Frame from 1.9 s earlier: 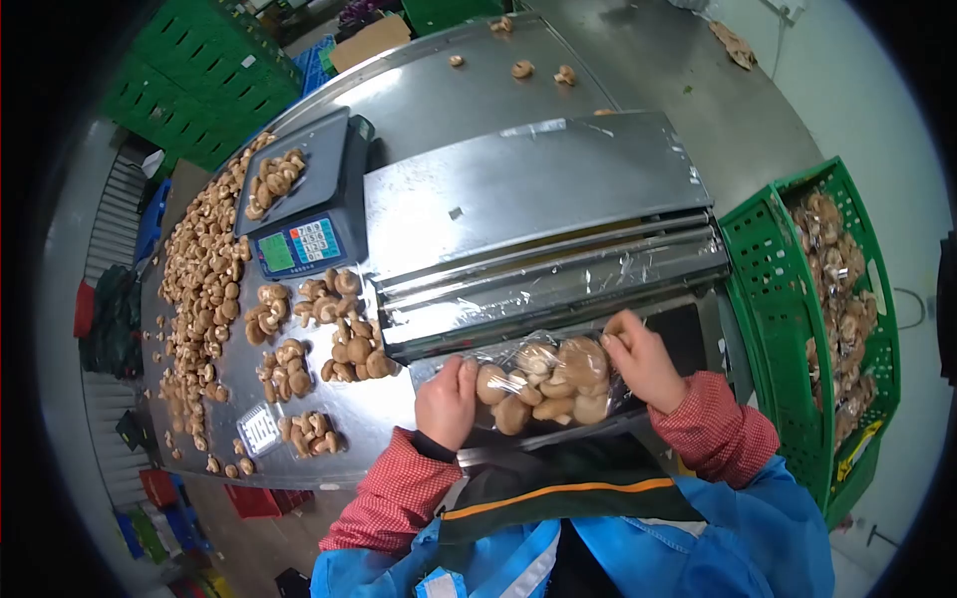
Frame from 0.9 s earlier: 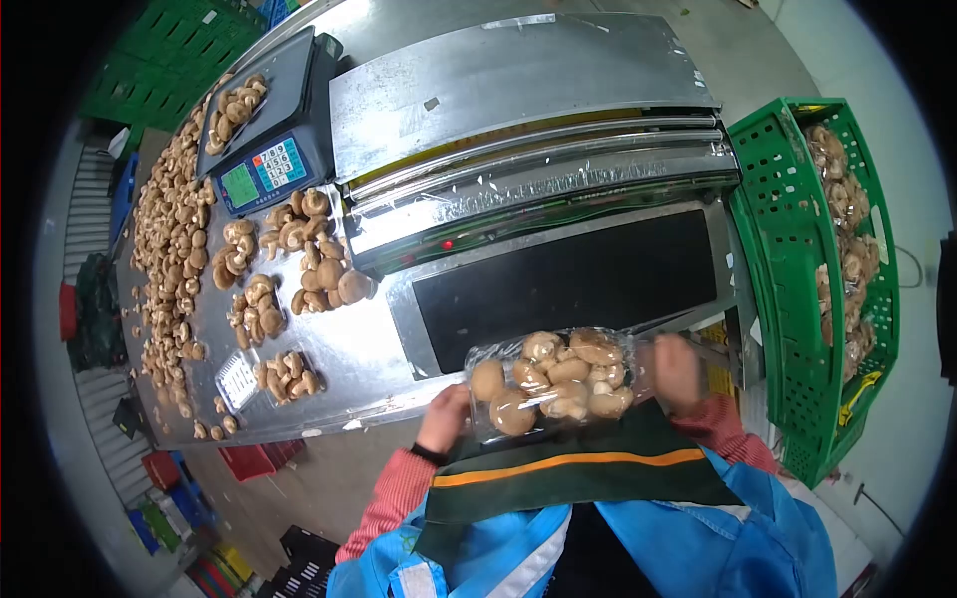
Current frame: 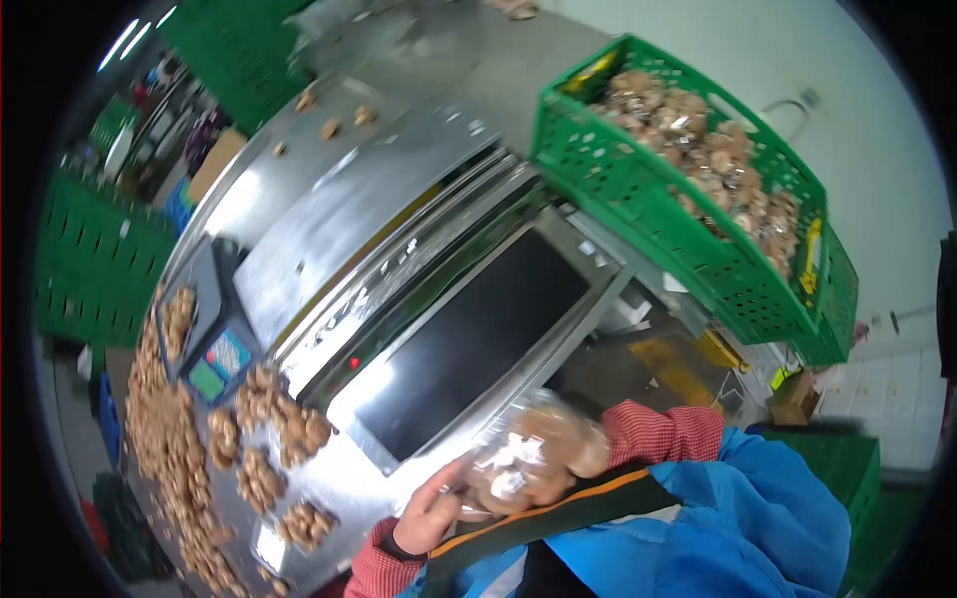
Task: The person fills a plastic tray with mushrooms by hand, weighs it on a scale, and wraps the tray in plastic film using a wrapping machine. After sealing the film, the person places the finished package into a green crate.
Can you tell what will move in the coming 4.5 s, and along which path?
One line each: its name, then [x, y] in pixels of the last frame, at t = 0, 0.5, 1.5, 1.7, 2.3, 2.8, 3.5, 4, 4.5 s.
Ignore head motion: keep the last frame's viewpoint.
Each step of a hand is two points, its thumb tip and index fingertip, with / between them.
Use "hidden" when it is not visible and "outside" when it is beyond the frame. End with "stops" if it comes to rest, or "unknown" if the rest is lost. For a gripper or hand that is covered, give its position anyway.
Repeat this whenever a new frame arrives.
clear plastic tray of mushrooms: [534, 457] [759, 202] hidden hidden hidden hidden hidden hidden hidden
clear plastic tray of mushrooms: [305, 525] [305, 525] [305, 525] [305, 525] [288, 508] [301, 237] [312, 232] stops
clear plastic wrapping film: [386, 284] [386, 284] [386, 284] [386, 284] [386, 284] [386, 284] [379, 297] [299, 210] [343, 243]
left hand: [454, 499]/[471, 461] [735, 268]/[722, 229] [315, 507]/[324, 499] [283, 556]/[284, 553] [285, 540]/[286, 538] [268, 288]/[265, 292] [290, 360]/[289, 336] [171, 229]/[181, 225] [264, 259]/[269, 271]
right hand: [515, 460]/[497, 480] [794, 204]/[779, 193] [390, 427]/[384, 422] [326, 503]/[332, 497] [291, 485]/[299, 483] [340, 194]/[348, 193] [435, 210]/[422, 213] [325, 81]/[328, 86] [340, 176]/[352, 178]

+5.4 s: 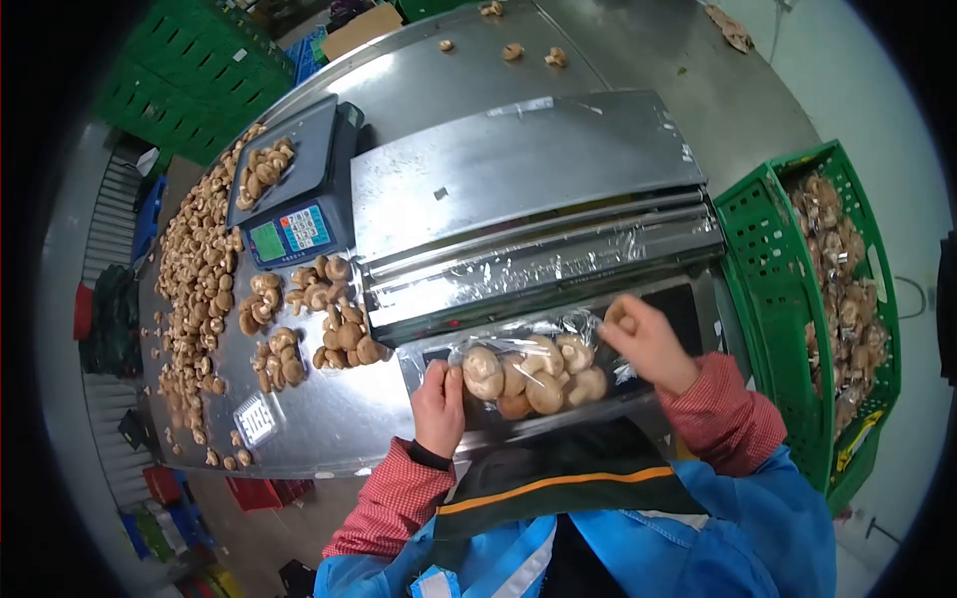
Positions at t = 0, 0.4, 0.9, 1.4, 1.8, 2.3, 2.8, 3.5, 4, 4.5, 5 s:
clear plastic tray of mushrooms: [532, 374] [539, 375] [542, 439] [553, 432] [534, 554] [596, 453] [887, 400] [855, 371] hidden hidden hidden
clear plastic tray of mushrooms: [347, 339] [347, 339] [347, 339] [347, 339] [347, 339] [347, 339] [347, 339] [347, 339] [347, 339] [348, 341] [337, 376]
left hand: [454, 370]/[453, 375] [460, 382]/[463, 394] [401, 444]/[410, 459] [529, 432]/[529, 427] [503, 532]/[528, 513] [516, 446]/[551, 429] [777, 447]/[778, 438] [717, 416]/[724, 406] [301, 374]/[298, 365] [321, 372]/[321, 365] [321, 414]/[311, 402]
right hand: [603, 331]/[610, 328] [644, 333]/[649, 339] [696, 372]/[693, 393] [595, 444]/[567, 411] [499, 545]/[478, 525] [690, 446]/[633, 437] [912, 410]/[903, 406] [886, 374]/[887, 371] [365, 361]/[353, 348] [377, 317]/[383, 310] [363, 349]/[364, 345]

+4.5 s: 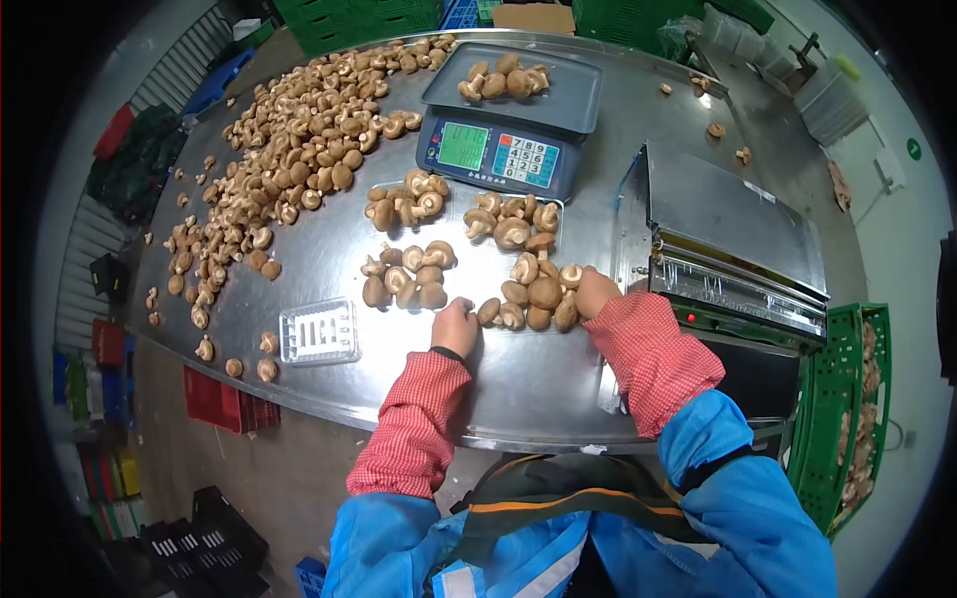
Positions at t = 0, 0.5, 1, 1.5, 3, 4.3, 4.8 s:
clear plastic tray of mushrooms: [531, 295] [525, 325] [746, 221] [762, 224] stops
clear plastic wrapping film: [745, 293] [745, 293] [745, 293] [745, 293] [735, 296] [789, 196] [715, 222]
left hand: [470, 313]/[468, 305] [461, 360]/[454, 341] [697, 231]/[689, 209] [702, 228]/[700, 208] [714, 257]/[720, 253] [795, 112]/[794, 115] [714, 176]/[704, 170]
right hand: [584, 285]/[584, 282] [579, 310]/[575, 307] [779, 233]/[777, 227] [810, 260]/[811, 241] [814, 315]/[817, 313] [879, 203]/[875, 200] [779, 196]/[781, 199]

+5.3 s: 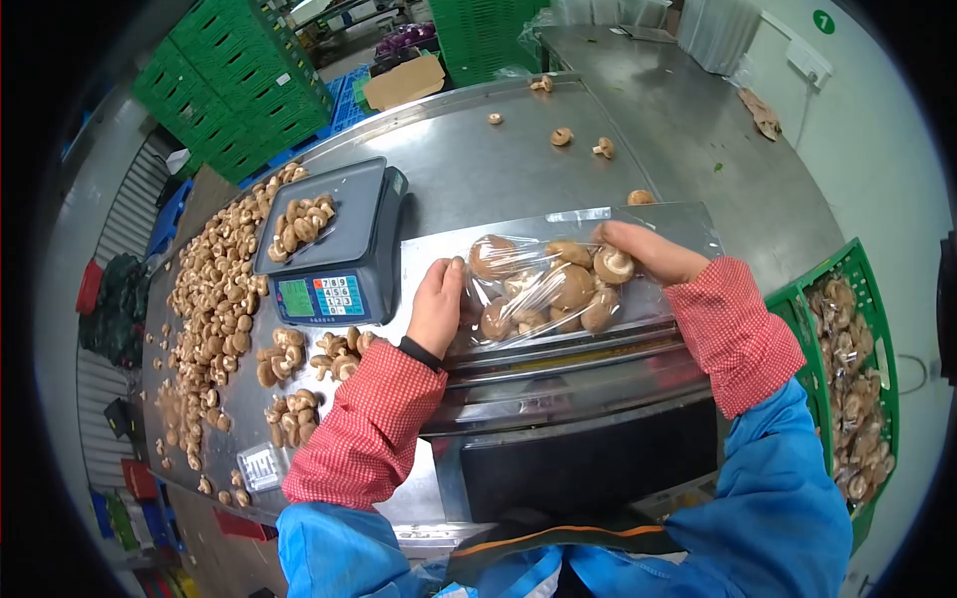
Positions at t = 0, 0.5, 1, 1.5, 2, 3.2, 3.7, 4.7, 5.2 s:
clear plastic tray of mushrooms: [547, 287] [562, 426] [561, 480] [558, 498] [565, 535] [592, 594] [647, 574] [624, 577] [615, 579]
clear plastic wrapping film: [544, 292] [559, 408] [576, 388] stops
left hand: [458, 262]/[468, 274] [457, 406]/[475, 430] [481, 478]/[478, 490] [447, 497]/[454, 516] [478, 537]/[484, 548] [529, 585]/[568, 576] [603, 567]/[613, 544] [582, 586]/[583, 560] [566, 588]/[570, 562]
right hand: [598, 234]/[589, 248] [644, 374]/[626, 371] [656, 447]/[645, 439] [690, 447]/[686, 466] [662, 499]/[664, 506] [657, 523]/[610, 552] [722, 513]/[677, 536] [686, 520]/[654, 541] [680, 521]/[646, 540]

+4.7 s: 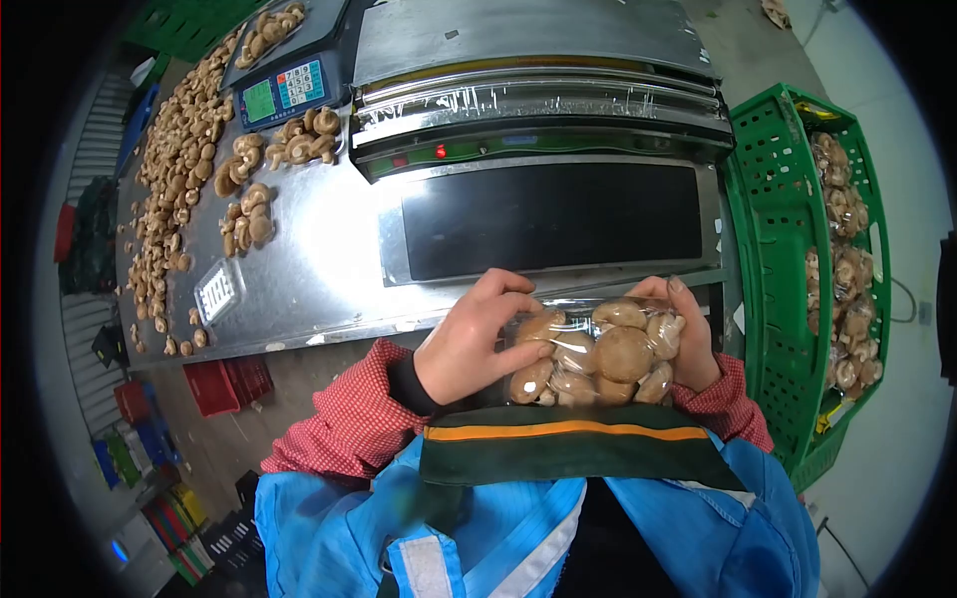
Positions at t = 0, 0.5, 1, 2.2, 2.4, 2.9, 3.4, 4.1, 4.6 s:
clear plastic tray of mushrooms: [594, 354] [580, 352] [575, 354] [575, 339] [576, 341] [572, 332] [569, 340] [567, 343] [557, 327]
left hand: [537, 351]/[537, 307] [515, 348]/[520, 306] [509, 345]/[517, 310] [512, 338]/[520, 304] [513, 336]/[518, 311] [505, 310]/[515, 289] [501, 320]/[516, 304] [502, 316]/[512, 316] [505, 295]/[499, 271]
right hand: [671, 277]/[630, 305] [663, 274]/[620, 300] [660, 273]/[617, 299] [644, 250]/[604, 281] [642, 254]/[602, 286] [639, 286]/[607, 273] [637, 308]/[603, 278] [626, 306]/[594, 277] [627, 313]/[595, 272]

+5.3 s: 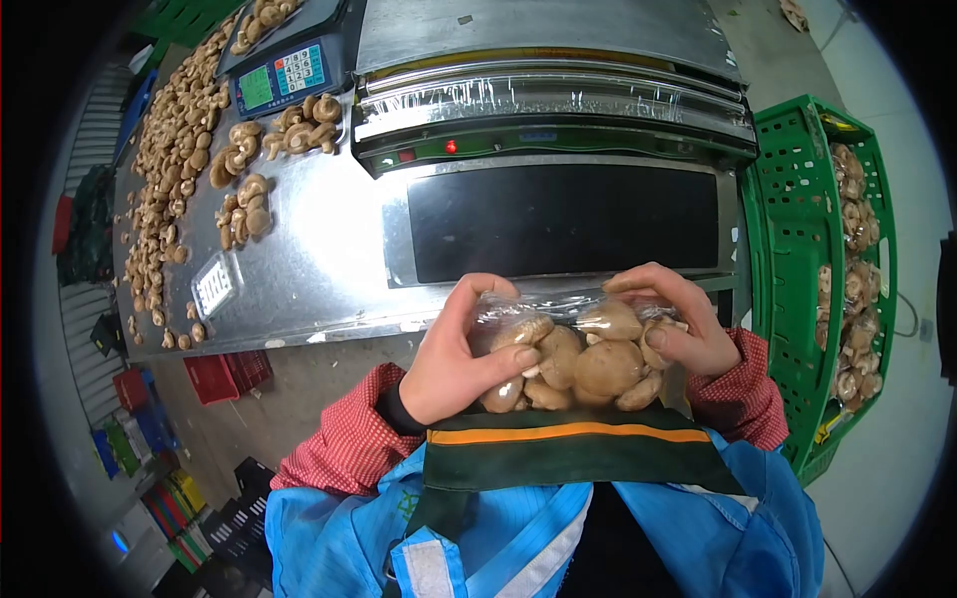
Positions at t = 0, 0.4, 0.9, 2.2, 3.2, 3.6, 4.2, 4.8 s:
clear plastic tray of mushrooms: [576, 354] [571, 353] [572, 350] [824, 167] hidden hidden hidden hidden
clear plastic tray of mushrooms: [302, 127] [302, 127] [302, 127] hidden [293, 130] [281, 114] outside outside
left hand: [531, 346]/[515, 297] [514, 334]/[512, 301] [523, 398]/[531, 298] [732, 233]/[733, 225] [267, 142]/[273, 142] [249, 142]/[257, 135] [428, 13]/[432, 8] [367, 98]/[396, 71]
right hand: [650, 344]/[613, 286] [658, 347]/[617, 293] [661, 343]/[622, 303] [844, 169]/[831, 158] [308, 106]/[312, 113] [319, 74]/[327, 82] outside [700, 87]/[680, 68]

